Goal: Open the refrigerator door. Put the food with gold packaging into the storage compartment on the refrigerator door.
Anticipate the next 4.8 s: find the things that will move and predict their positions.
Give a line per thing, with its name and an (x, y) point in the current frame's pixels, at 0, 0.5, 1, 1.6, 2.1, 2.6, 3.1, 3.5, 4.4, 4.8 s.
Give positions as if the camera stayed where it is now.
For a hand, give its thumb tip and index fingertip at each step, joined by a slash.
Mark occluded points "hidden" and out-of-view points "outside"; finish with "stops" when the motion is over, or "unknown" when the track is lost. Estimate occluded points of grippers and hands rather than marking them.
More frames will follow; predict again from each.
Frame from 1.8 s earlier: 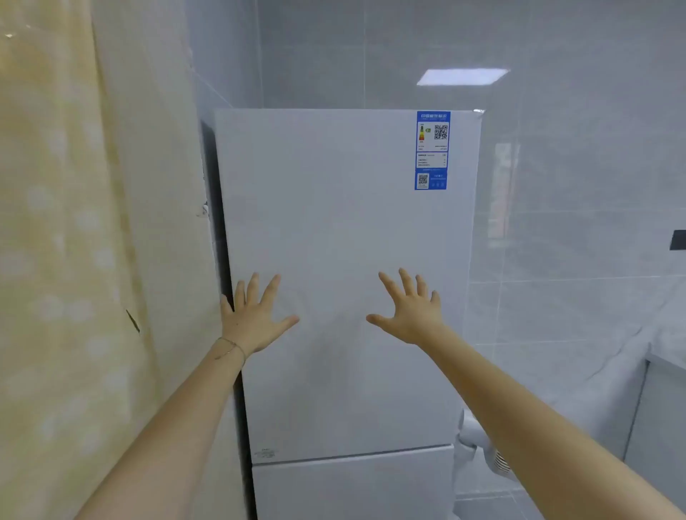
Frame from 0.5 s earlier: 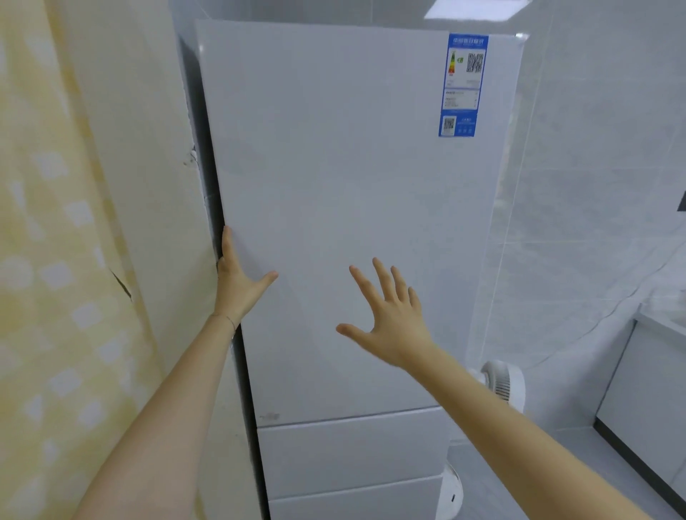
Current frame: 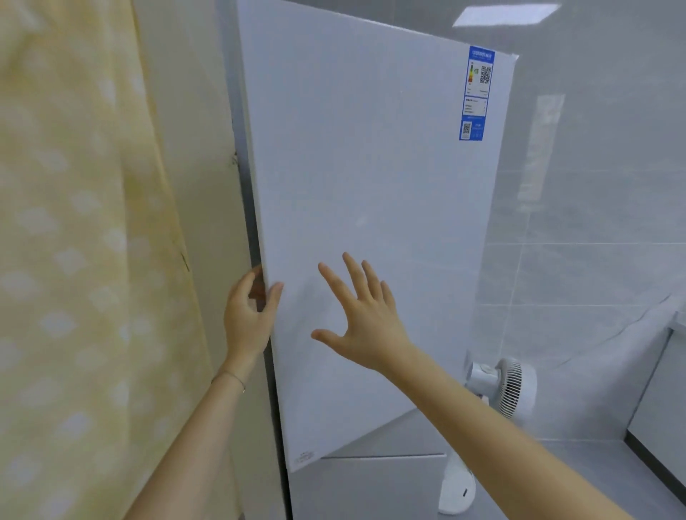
white upper refrigerator door: (375, 241) (467, 284) (655, 328) outside (660, 258) (660, 265) (660, 265) hidden hidden hidden
left hand: (278, 283)/(270, 270) (421, 337)/(387, 295) outside/(595, 295) outside/(682, 299) outside outside unknown
right hand: (312, 328)/(323, 262) (429, 443)/(454, 332) (646, 452)/outside outside outside outside unknown

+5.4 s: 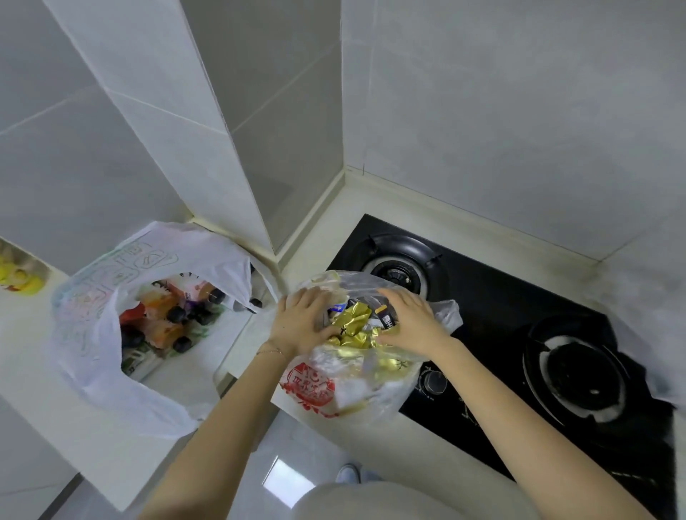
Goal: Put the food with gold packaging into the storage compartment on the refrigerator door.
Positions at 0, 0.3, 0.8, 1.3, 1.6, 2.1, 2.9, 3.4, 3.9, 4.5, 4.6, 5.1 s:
gold foil snack packet: (353, 318) (353, 318) (351, 319) (332, 312) (312, 313) (305, 315) (295, 317) (249, 370) outside hidden hidden hidden
gold foil snack packet: (354, 342) (354, 342) (354, 342) (354, 342) (354, 342) (348, 346) (353, 313) (342, 351) outside hidden hidden hidden
left hand: (342, 326)/(330, 294) (332, 318)/(316, 288) (324, 320)/(316, 296) (345, 333)/(335, 292) (326, 334)/(311, 311) (320, 334)/(304, 317) (315, 337)/(296, 321) (278, 387)/(257, 376) outside unknown
right hand: (375, 338)/(379, 287) (359, 333)/(369, 288) (358, 321)/(352, 303) (339, 308)/(331, 291) (348, 322)/(349, 296) (347, 354)/(351, 334) (348, 319)/(354, 296) (343, 350)/(339, 339) outside unknown

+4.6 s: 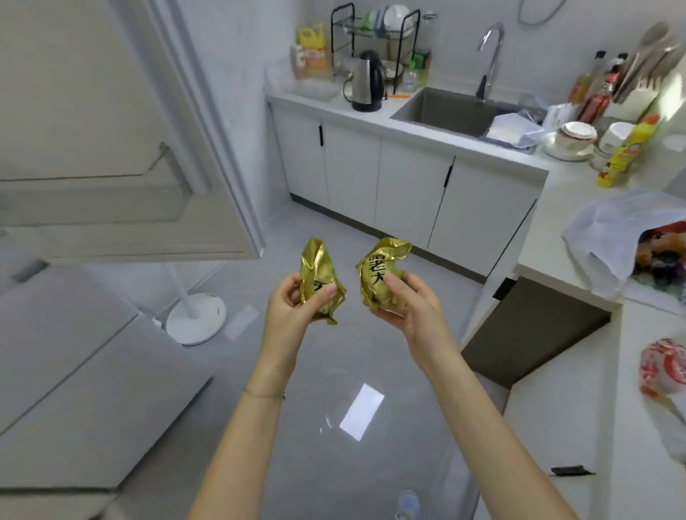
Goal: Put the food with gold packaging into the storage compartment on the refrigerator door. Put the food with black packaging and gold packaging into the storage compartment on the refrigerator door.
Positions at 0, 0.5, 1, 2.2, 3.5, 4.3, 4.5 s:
gold foil snack packet: (319, 280) (12, 329) outside outside outside hidden hidden
gold foil snack packet: (382, 273) (132, 302) outside outside outside hidden hidden
left hand: (333, 287)/(326, 282) (30, 333)/(23, 329) outside outside outside (240, 54)/outside (441, 166)/(472, 56)
right hand: (382, 276)/(376, 274) (135, 306)/(139, 302) outside outside outside (321, 90)/outside (507, 191)/(612, 81)

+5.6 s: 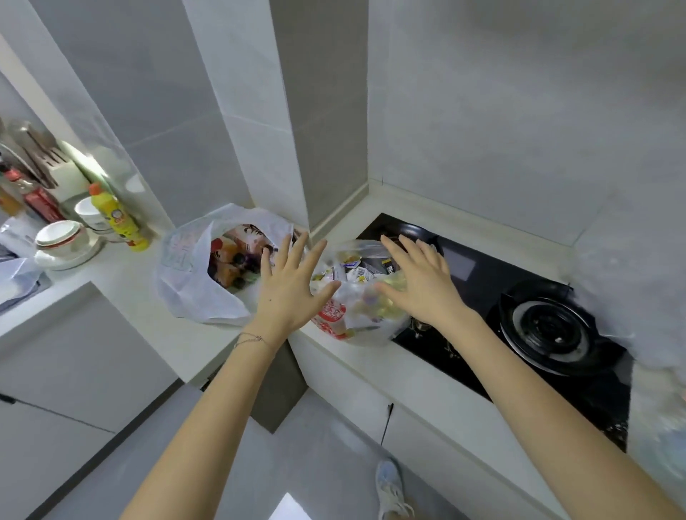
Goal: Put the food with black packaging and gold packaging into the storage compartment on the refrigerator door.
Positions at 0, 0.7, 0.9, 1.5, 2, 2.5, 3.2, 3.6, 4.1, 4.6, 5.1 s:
gold foil snack packet: (388, 303) (388, 303) (388, 303) (388, 303) (388, 303) (387, 292) (387, 281) (376, 244) (338, 239) (306, 304) outside
black stick sachet: (388, 266) (388, 266) (388, 266) (381, 253) (364, 233) (347, 237) (342, 244) (340, 238) (308, 237) (266, 339) outside
left hand: (339, 276)/(323, 237) (364, 260)/(359, 237) (368, 262)/(365, 242) (372, 261)/(370, 246) (364, 242)/(367, 242) (349, 245)/(348, 245) (344, 250)/(347, 250) (343, 242)/(347, 240) (316, 241)/(315, 242) (275, 340)/(277, 344) outside
right hand: (375, 280)/(386, 233) (385, 261)/(389, 244) (384, 264)/(388, 249) (383, 252)/(385, 256) (375, 223)/(376, 222) (381, 278)/(384, 270) (390, 277)/(394, 272) (380, 233)/(389, 236) (344, 239)/(342, 235) (301, 317)/(299, 299) outside

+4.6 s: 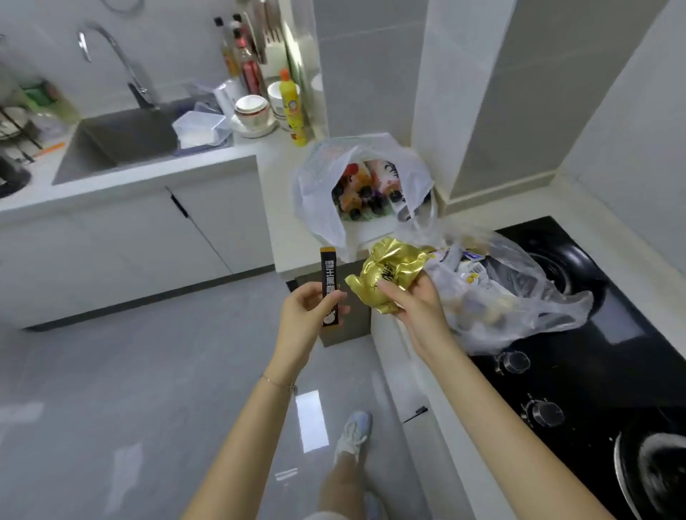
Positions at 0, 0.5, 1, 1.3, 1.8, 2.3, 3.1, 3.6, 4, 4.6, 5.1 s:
gold foil snack packet: (388, 273) (137, 380) outside hidden hidden hidden hidden hidden hidden hidden hidden
black stick sachet: (330, 286) (42, 458) outside hidden hidden hidden hidden hidden hidden hidden hidden
left hand: (339, 291)/(339, 295) (30, 483)/(39, 473) unknown
right hand: (374, 285)/(384, 265) (102, 428)/(118, 385) unknown

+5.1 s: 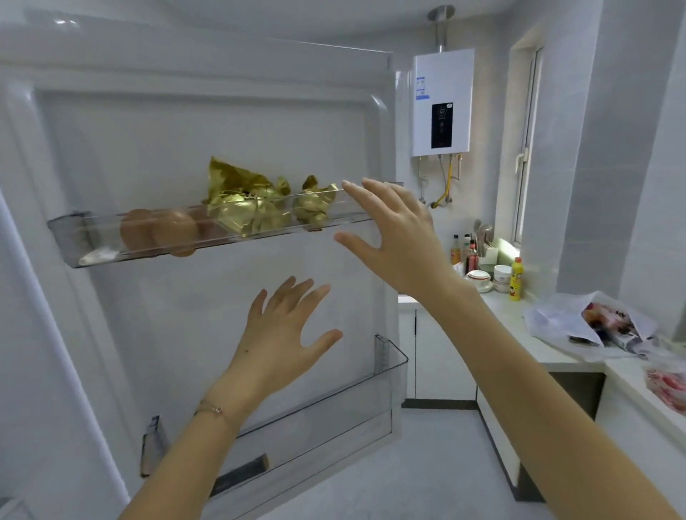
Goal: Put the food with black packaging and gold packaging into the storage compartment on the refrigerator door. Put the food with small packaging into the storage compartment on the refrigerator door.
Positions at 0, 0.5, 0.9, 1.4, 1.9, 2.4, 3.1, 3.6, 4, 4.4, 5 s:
left hand: (344, 328)/(329, 279) (553, 304)/(531, 263) (666, 313)/(646, 280) outside outside outside outside outside outside outside outside
right hand: (339, 230)/(347, 183) (568, 290)/(576, 250) outside outside outside outside outside outside outside outside outside

